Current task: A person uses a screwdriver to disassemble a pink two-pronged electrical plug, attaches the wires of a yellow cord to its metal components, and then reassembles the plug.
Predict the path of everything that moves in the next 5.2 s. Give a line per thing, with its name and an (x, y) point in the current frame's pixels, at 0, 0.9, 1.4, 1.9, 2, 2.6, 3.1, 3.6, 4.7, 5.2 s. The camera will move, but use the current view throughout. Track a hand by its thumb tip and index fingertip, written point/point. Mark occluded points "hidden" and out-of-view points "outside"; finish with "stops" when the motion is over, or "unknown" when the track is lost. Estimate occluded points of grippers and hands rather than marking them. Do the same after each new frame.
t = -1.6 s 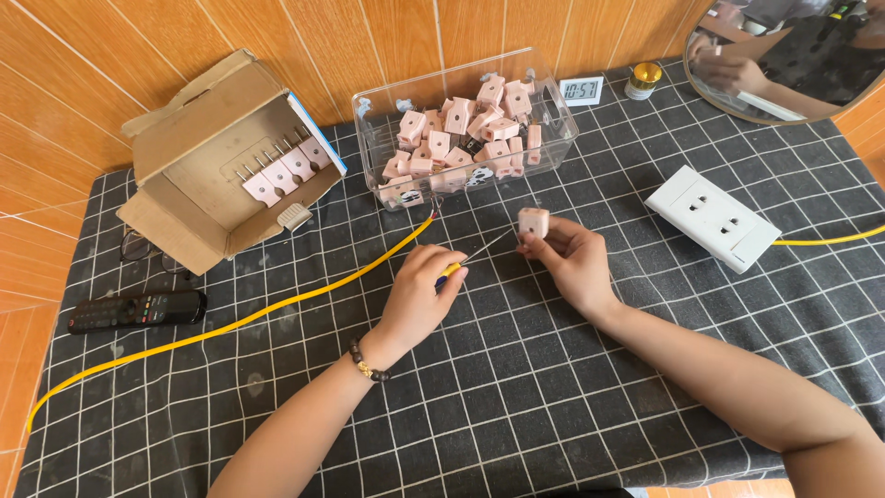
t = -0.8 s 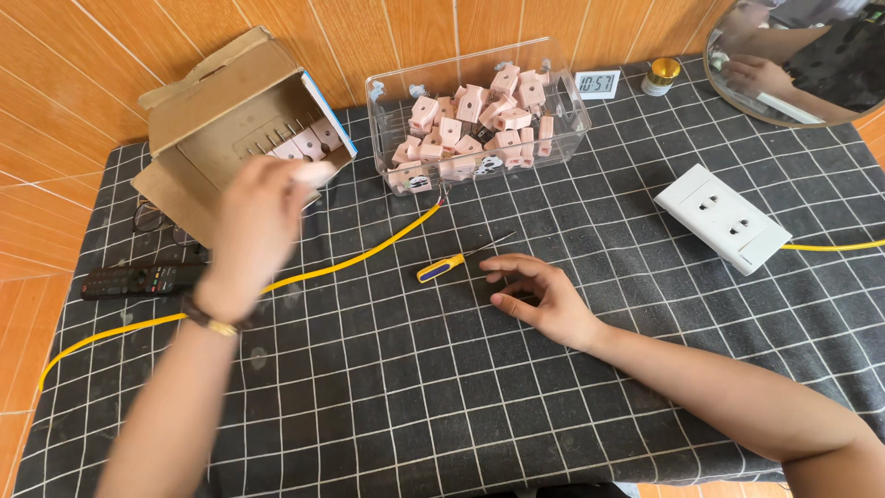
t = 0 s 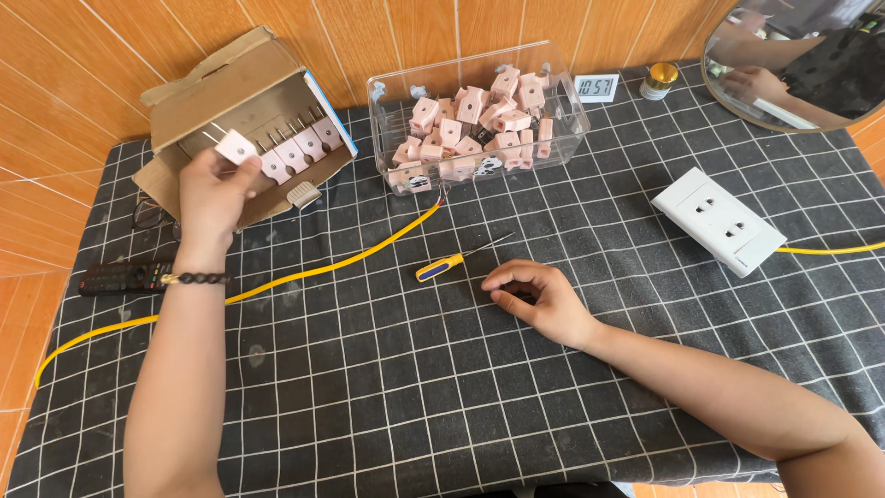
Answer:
pink two-pronged plug: (235, 147) (249, 165) (257, 176) stops
yellow and blue screwdriver: (460, 257) (460, 257) (460, 257) (460, 257) (460, 257) (460, 257) (459, 256) (456, 229) (463, 250) (463, 250)
pink two-pronged plug (main casing): hidden hidden hidden hidden hidden (506, 258) (511, 259) (529, 229) stops
left hand: (258, 156)/(235, 146) (242, 167)/(227, 157) (365, 165)/(371, 171) (409, 143)/(407, 143) (421, 149)/(422, 140) (497, 269)/(489, 269) (448, 273)/(458, 255) (451, 239)/(448, 227) (457, 261)/(462, 252) (458, 263)/(459, 249)
right hand: (492, 295)/(482, 286) (494, 295)/(486, 291) (493, 296)/(486, 293) (492, 297)/(485, 293) (495, 292)/(485, 283) (518, 258)/(499, 237) (523, 248)/(502, 236) (542, 216)/(515, 213) (546, 225)/(518, 208) (541, 227)/(522, 206)

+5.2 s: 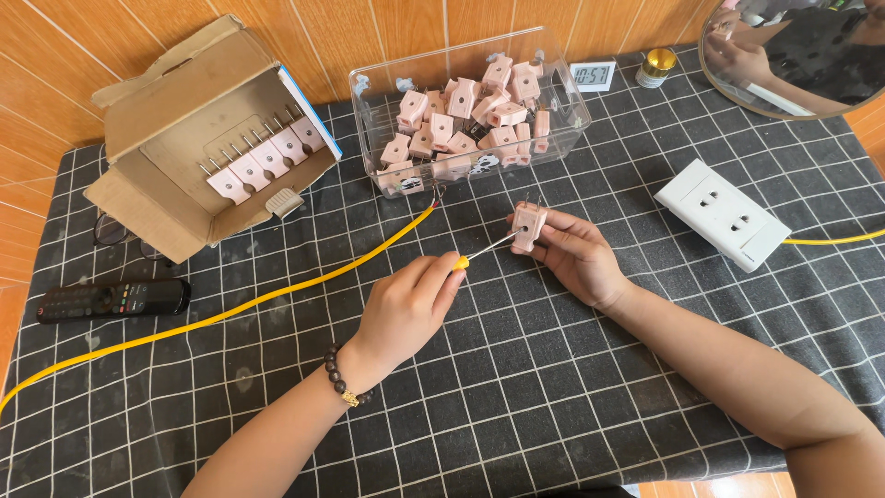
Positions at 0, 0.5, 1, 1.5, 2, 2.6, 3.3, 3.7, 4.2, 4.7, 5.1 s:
left hand: (459, 274)/(459, 259) (447, 265)/(462, 250) (445, 260)/(460, 240) (444, 258)/(459, 241) (434, 247)/(450, 251) (449, 255)/(454, 241) (449, 260)/(455, 238) (445, 255)/(451, 237) (443, 252)/(452, 252) (441, 249)/(451, 253) (442, 251)/(447, 242)
right hand: (542, 229)/(521, 206) (536, 237)/(527, 219) (545, 237)/(544, 210) (540, 239)/(540, 212) (536, 242)/(532, 214) (538, 237)/(532, 214) (536, 237)/(529, 217) (535, 236)/(529, 215) stops

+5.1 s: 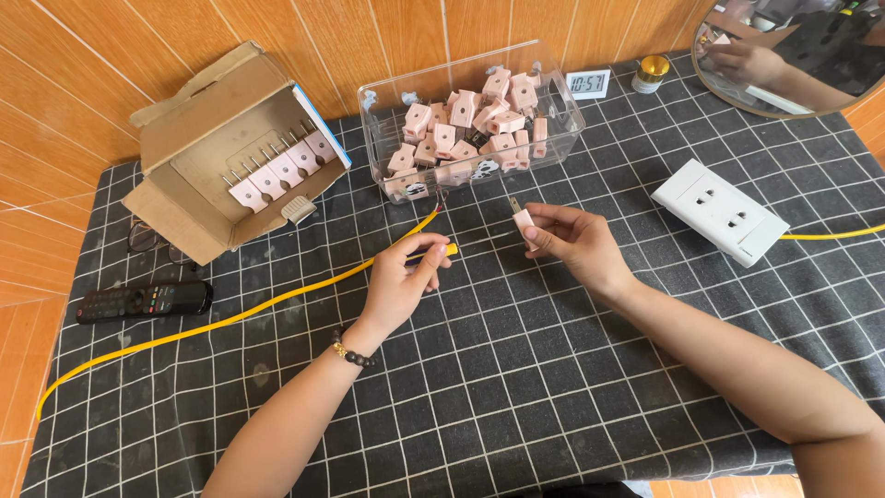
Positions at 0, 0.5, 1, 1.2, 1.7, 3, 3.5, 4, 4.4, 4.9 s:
pink two-pronged plug (main casing): (526, 225) (528, 231) (540, 228) (547, 219) (569, 199) (577, 202) stops
pink plug casing half: hidden (513, 239) (512, 240) (512, 240) (512, 240) (521, 210) (544, 203) stops
metal plug prong: hidden hidden (515, 221) (515, 221) (515, 221) (515, 221) (515, 221) (474, 234) (509, 284) (533, 261)
right hand: (522, 233)/(526, 209) (522, 240)/(526, 218) (544, 222)/(532, 213) (553, 215)/(542, 205) (524, 245)/(537, 196) (534, 221)/(536, 212) (545, 224)/(548, 206) (481, 236)/(479, 230) (514, 289)/(513, 278) (536, 262)/(533, 254)

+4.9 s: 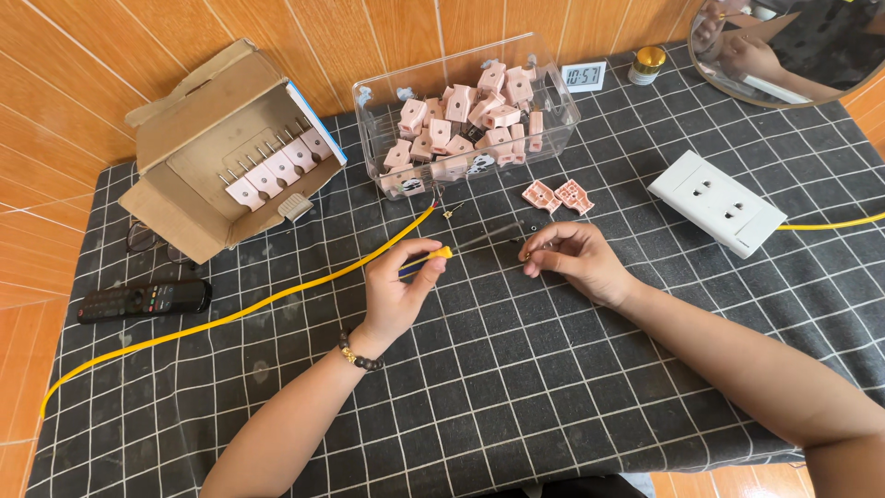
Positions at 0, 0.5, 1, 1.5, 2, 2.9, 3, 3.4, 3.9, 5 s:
yellow and blue screwdriver: (449, 252) (462, 261) (460, 258) (462, 261) (464, 263) (460, 260) (464, 258) (462, 258) (463, 262) (487, 313)
metal plug prong: (528, 256) (539, 235) (538, 231) (535, 234) (534, 236) (531, 238) (533, 237) (532, 238) (532, 236) (501, 217)
left hand: (441, 253)/(440, 246) (460, 268)/(460, 257) (457, 264)/(460, 252) (457, 265)/(463, 257) (459, 266)/(465, 258) (454, 260)/(459, 249) (456, 263)/(463, 248) (456, 260)/(461, 249) (452, 256)/(459, 263) (480, 298)/(484, 303)
right hand: (531, 258)/(528, 249) (544, 234)/(536, 233) (547, 228)/(538, 226) (543, 232)/(534, 229) (535, 238)/(531, 235) (533, 238)/(530, 235) (535, 235)/(533, 232) (534, 235)/(532, 234) (533, 233)/(532, 231) (504, 217)/(503, 214)

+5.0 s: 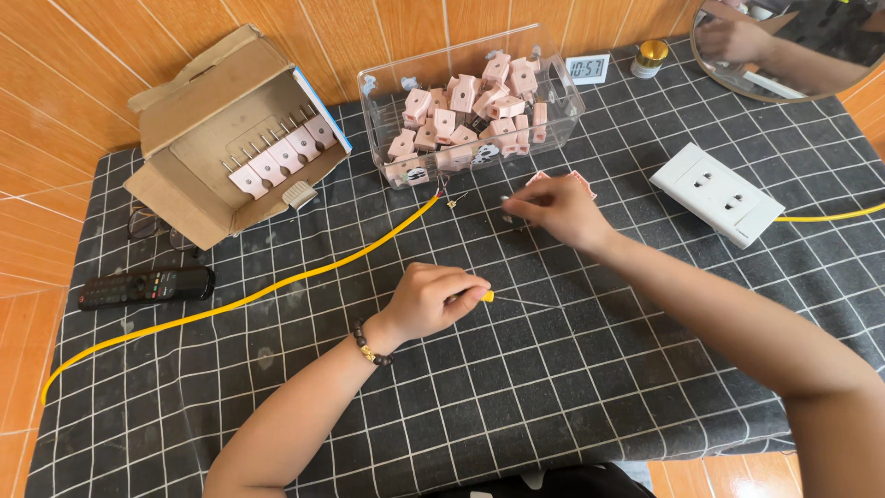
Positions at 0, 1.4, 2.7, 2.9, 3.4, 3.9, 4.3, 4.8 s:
yellow and blue screwdriver: (491, 296) (484, 287) (462, 243) (463, 240) (464, 243) stops
metal plug prong: (505, 203) (482, 198) stops
metal plug prong: (451, 202) (534, 221) (529, 222) (535, 219) (536, 217) (536, 216) (535, 219) (531, 225)
left hand: (485, 281)/(488, 286) (473, 272)/(481, 279) (460, 249)/(457, 236) (458, 249)/(460, 234) (459, 244)/(467, 237) (458, 248)/(464, 238) (458, 249)/(464, 237) (448, 241)/(459, 241)
right hand: (507, 204)/(506, 202) (530, 242)/(545, 264) (535, 221)/(529, 215) (539, 214)/(533, 209) (541, 213)/(536, 210) (538, 215)/(536, 211) (536, 216)/(534, 213) (529, 221)/(530, 221)

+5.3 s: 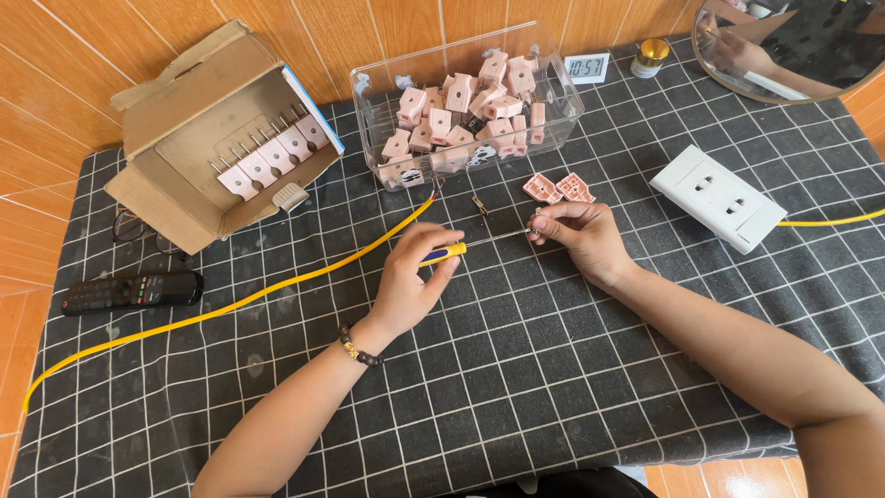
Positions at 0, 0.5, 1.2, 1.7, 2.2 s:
yellow and blue screwdriver: (463, 248) (461, 250) (461, 247) (458, 243) (348, 211)
left hand: (456, 256)/(462, 238) (449, 247)/(457, 244) (450, 246)/(456, 241) (442, 236)/(451, 234) (342, 218)/(347, 204)

